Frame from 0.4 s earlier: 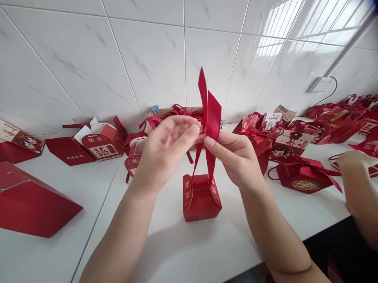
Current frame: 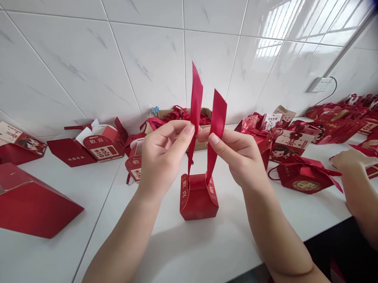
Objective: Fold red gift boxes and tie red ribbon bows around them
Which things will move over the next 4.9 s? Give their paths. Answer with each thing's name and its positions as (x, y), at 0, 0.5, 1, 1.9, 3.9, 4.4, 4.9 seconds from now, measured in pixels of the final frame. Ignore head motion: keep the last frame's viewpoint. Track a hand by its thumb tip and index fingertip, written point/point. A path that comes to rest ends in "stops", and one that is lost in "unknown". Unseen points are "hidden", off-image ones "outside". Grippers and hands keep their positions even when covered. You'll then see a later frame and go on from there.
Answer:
small red gift box with gold lettering: (198, 199) (202, 194) (208, 198) (203, 189) (202, 183) (202, 183) (206, 185)
red satin ribbon: (201, 153) (204, 159) (214, 140) (215, 149) (201, 168) (202, 171) (201, 172)
left hand: (196, 125)/(203, 128) (196, 128)/(199, 127) (214, 141)/(218, 139) (205, 181)/(203, 186) unknown
right hand: (210, 137)/(195, 133) (219, 133)/(206, 129) (205, 147)/(209, 164) (212, 132)/(209, 156) (233, 170)/(241, 179) (231, 154)/(230, 154) (213, 175)/(209, 170)

